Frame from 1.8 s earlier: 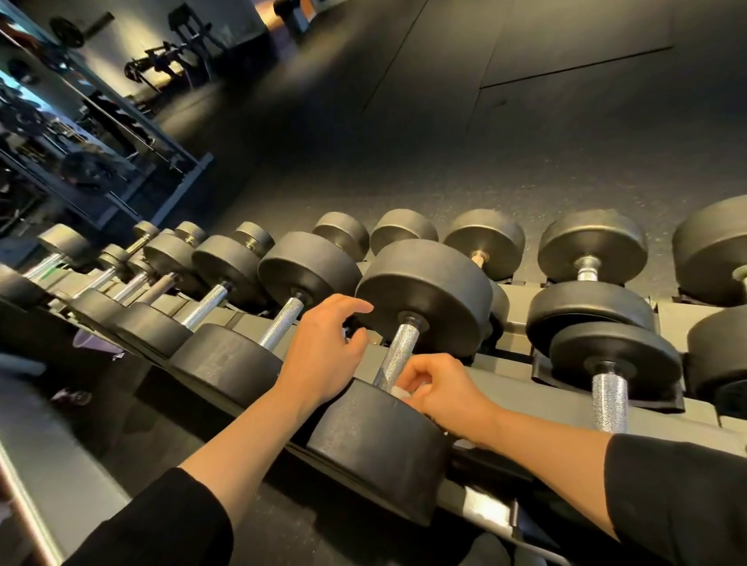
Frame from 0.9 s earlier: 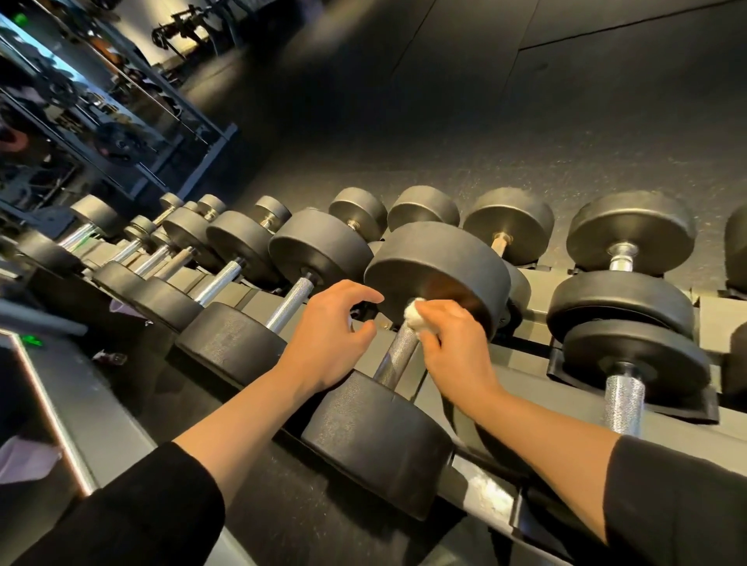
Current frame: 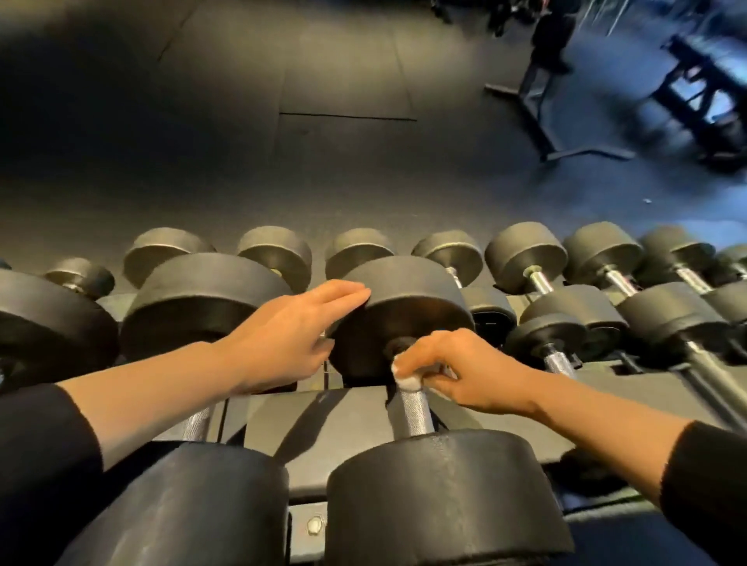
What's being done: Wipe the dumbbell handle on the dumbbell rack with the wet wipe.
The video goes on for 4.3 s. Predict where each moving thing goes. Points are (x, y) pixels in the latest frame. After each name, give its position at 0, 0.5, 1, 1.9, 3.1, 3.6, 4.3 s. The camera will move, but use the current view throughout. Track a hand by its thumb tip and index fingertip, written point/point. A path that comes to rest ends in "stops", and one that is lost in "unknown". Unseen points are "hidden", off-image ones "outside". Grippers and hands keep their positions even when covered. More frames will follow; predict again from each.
white wet wipe: (406, 376) (386, 363) (404, 426) (406, 436) (241, 378) (233, 395) (206, 424)
left hand: (340, 337)/(374, 281) (341, 372)/(364, 297) (348, 359)/(365, 294) (338, 361)/(368, 299) (163, 382)/(161, 325) (160, 380)/(171, 337) (162, 381)/(167, 347)
right hand: (417, 375)/(391, 368) (392, 365)/(369, 344) (404, 417)/(389, 411) (410, 429)/(387, 428) (245, 367)/(232, 368) (214, 403)/(219, 391) (199, 426)/(182, 417)

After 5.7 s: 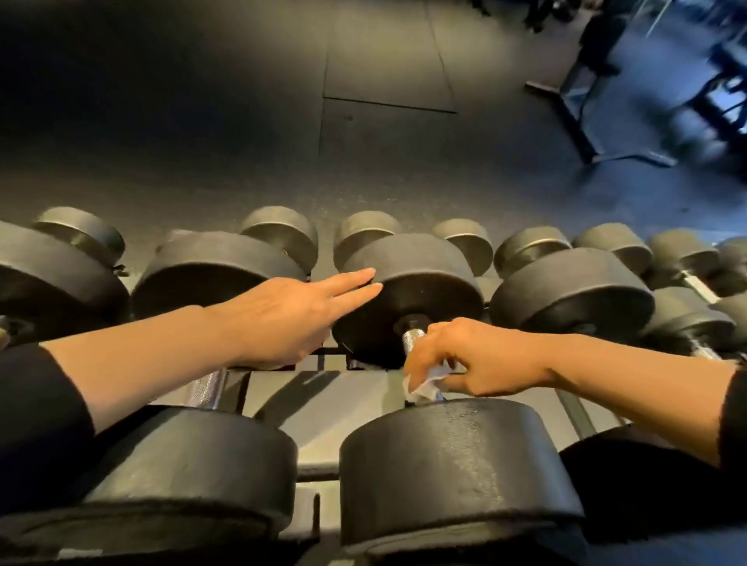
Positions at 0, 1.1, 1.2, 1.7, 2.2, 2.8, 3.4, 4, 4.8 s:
white wet wipe: (425, 387) (407, 415) (410, 417) (400, 367) (243, 351) (241, 347) (238, 332) (204, 359) (192, 344)
left hand: (332, 326)/(388, 275) (315, 338)/(362, 286) (317, 338)/(363, 285) (282, 340)/(327, 303) (179, 310)/(197, 264) (149, 335)/(159, 297) (141, 333)/(157, 299) (143, 335)/(161, 304) (162, 337)/(176, 300)
right hand: (430, 381)/(403, 385) (421, 418)/(403, 422) (418, 418)/(397, 419) (398, 369)/(388, 374) (251, 343)/(239, 338) (229, 349)/(233, 351) (240, 341)/(234, 328) (218, 358)/(202, 351) (208, 352)/(172, 333)

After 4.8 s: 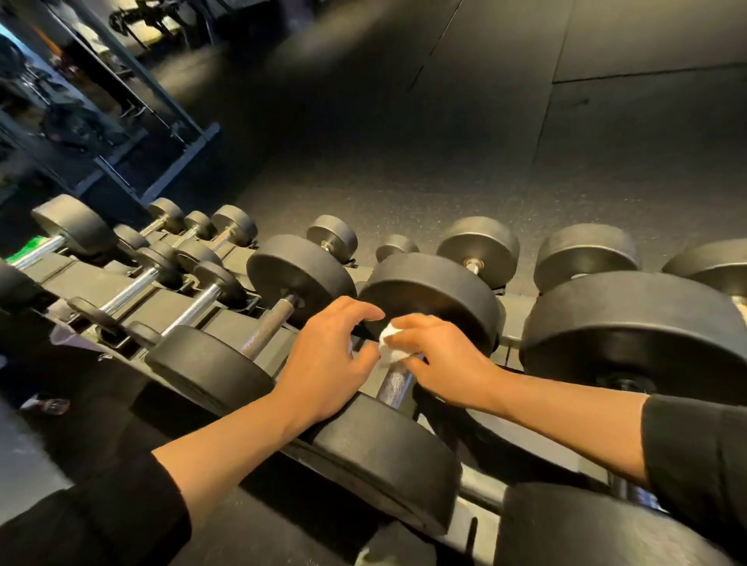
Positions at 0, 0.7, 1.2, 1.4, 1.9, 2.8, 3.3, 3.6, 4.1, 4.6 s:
white wet wipe: (391, 345) (388, 369) (380, 349) (391, 347) (365, 340) (321, 329) (286, 327) (293, 315) (272, 330) (276, 304)
left hand: (372, 338)/(385, 311) (343, 322)/(378, 288) (351, 339)/(373, 284) (352, 343)/(374, 288) (351, 345)/(373, 288) (320, 321)/(342, 279) (245, 293)/(253, 253) (226, 282)/(229, 241) (238, 294)/(242, 257) (234, 293)/(240, 265)
right hand: (401, 355)/(379, 333) (401, 367)/(382, 359) (386, 352)/(381, 341) (392, 359)/(389, 345) (367, 396)/(369, 401) (321, 330)/(321, 327) (289, 333)/(287, 324) (291, 329)/(287, 315) (271, 344)/(259, 321) (280, 312)/(270, 292)

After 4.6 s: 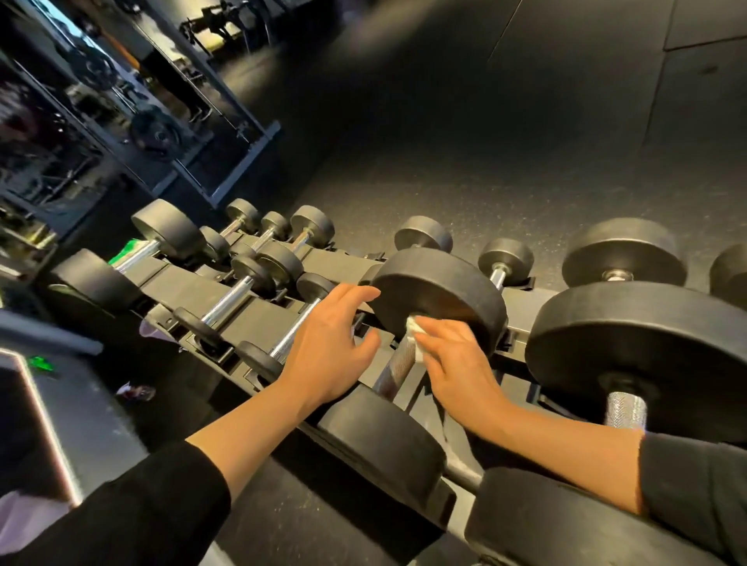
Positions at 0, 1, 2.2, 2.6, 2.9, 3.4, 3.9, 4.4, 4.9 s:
white wet wipe: (416, 334) (392, 337) (416, 348) (405, 389) (387, 330) (388, 345) (381, 331) (378, 372) (388, 335)
left hand: (377, 324)/(381, 288) (371, 318)/(375, 286) (380, 325)/(385, 291) (363, 296)/(369, 257) (353, 295)/(367, 255) (356, 314)/(371, 268) (363, 330)/(370, 278) (360, 337)/(369, 282) (359, 339)/(369, 285)
right hand: (422, 345)/(406, 319) (410, 361)/(386, 325) (423, 354)/(414, 338) (407, 393)/(390, 375) (393, 327)/(378, 311) (393, 353)/(382, 349) (386, 333)/(381, 316) (373, 369)/(378, 376) (390, 333)/(390, 328)

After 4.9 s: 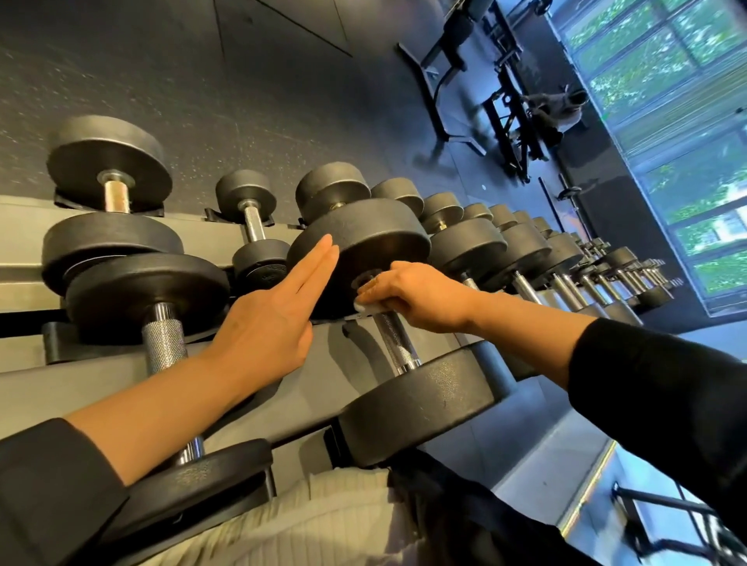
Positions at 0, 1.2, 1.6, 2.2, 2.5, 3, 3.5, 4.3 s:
white wet wipe: (365, 303) (205, 338) (196, 343) (203, 308) (198, 394) (168, 332) (182, 421) (125, 391)
left hand: (303, 329)/(330, 252) (125, 367)/(107, 294) (93, 422)/(92, 356) (99, 417)/(96, 357) (112, 401)/(108, 348) (129, 393)/(131, 339) (71, 336)/(84, 245) (39, 356)/(91, 255)
right hand: (379, 300)/(354, 297) (208, 342)/(188, 327) (197, 361)/(192, 344) (203, 314)/(190, 302) (194, 398)/(172, 395) (190, 353)/(145, 343) (185, 391)/(146, 406) (148, 390)/(130, 380)

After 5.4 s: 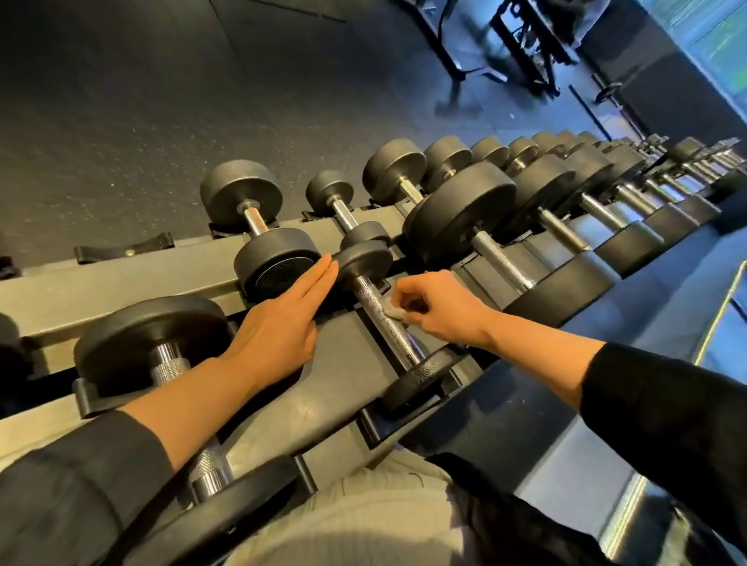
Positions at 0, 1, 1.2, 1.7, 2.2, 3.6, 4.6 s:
white wet wipe: (394, 306) (219, 357) (204, 368) (243, 447) (191, 375) (197, 465) (158, 442)
left hand: (313, 324)/(332, 258) (147, 412)/(136, 351) (138, 440)/(129, 386) (98, 458)/(97, 406) (107, 450)/(107, 405) (107, 448)/(107, 405) (91, 384)/(80, 317)
right hand: (397, 315)/(393, 311) (204, 354)/(204, 350) (198, 362)/(203, 366) (234, 468)/(245, 462) (193, 379)/(179, 383) (216, 466)/(176, 490) (166, 457)/(150, 453)

